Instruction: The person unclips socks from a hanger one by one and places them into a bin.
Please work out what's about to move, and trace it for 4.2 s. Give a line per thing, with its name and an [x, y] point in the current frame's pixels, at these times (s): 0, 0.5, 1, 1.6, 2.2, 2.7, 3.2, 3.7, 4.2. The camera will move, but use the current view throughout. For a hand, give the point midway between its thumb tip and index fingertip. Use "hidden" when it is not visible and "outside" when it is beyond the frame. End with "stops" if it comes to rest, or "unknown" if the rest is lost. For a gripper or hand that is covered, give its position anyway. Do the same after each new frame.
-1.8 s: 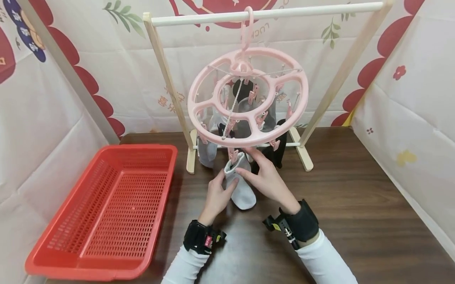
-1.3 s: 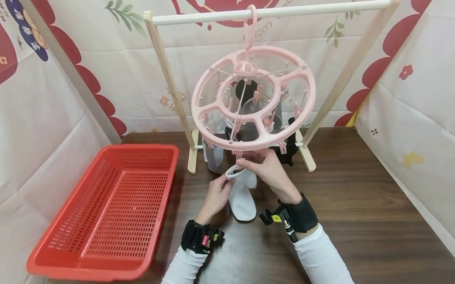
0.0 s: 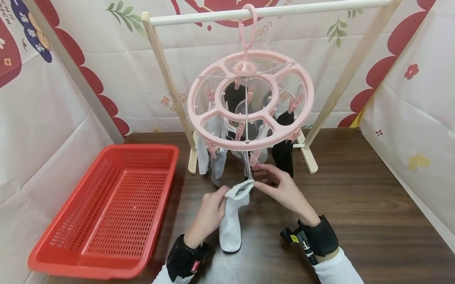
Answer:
white sock with black logo: [232, 216] [224, 223] [203, 218] [168, 185] [144, 180] [133, 168] [152, 195] stops
left hand: [237, 195] [230, 207] [206, 207] [169, 171] [139, 162] [128, 165] [137, 171] [157, 171] [179, 171]
right hand: [262, 175] [264, 186] [276, 200] [274, 212] [272, 222] [278, 221] [281, 224] [282, 227] [276, 215]

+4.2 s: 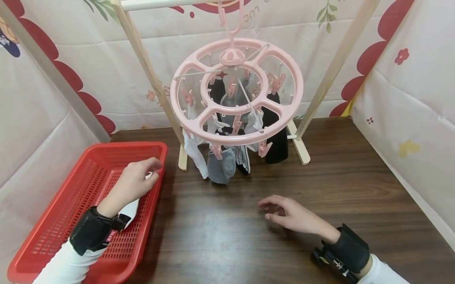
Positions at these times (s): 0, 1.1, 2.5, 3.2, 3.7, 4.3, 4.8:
gray ankle sock: [221, 166] [221, 166] [215, 178] [214, 178] [214, 177] [209, 171] [201, 163]
left hand: [166, 170] [202, 172] [220, 172] [216, 169] [215, 169] [211, 165] [202, 157]
right hand: [269, 210] [226, 150] [214, 152] [220, 147] [226, 142] [234, 137] [239, 143]

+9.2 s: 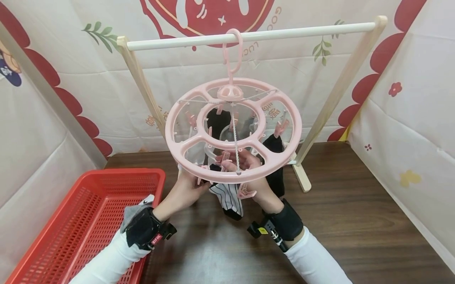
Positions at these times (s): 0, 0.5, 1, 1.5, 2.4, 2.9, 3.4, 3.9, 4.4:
black-and-white striped sock: [227, 196] [226, 198] [218, 202] [215, 204] [194, 206] [185, 200] [172, 193] [143, 182] [113, 186]
left hand: [219, 176] [219, 179] [219, 184] [219, 180] [207, 178] [196, 174] [177, 170] [141, 157] [110, 163]
right hand: [233, 158] [237, 159] [247, 156] [262, 152] [264, 171] [258, 184] [258, 188] [264, 188] [266, 195]

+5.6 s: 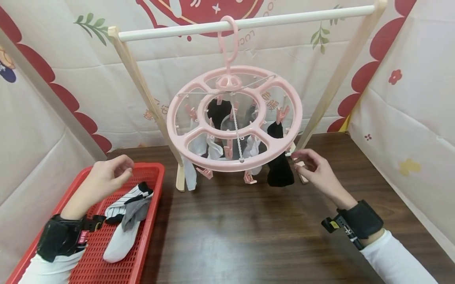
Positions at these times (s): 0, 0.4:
right hand: [301, 161] [294, 146]

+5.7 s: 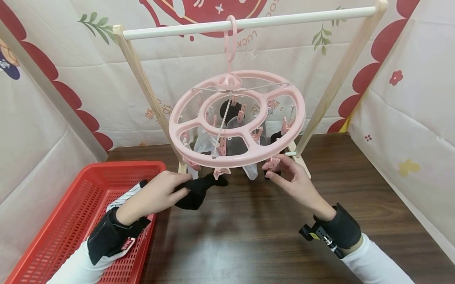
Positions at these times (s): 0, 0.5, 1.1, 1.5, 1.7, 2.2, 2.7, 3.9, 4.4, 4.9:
black ankle sock: [196, 192] [174, 182] [136, 181] [119, 190] [139, 193] stops
left hand: [194, 189] [171, 181] [136, 173] [122, 178] [122, 178] [144, 174] [171, 165] unknown
right hand: [275, 170] [271, 182] [266, 192] [267, 192] [268, 193] [270, 194] [272, 196] [275, 203] [274, 207] [267, 210]

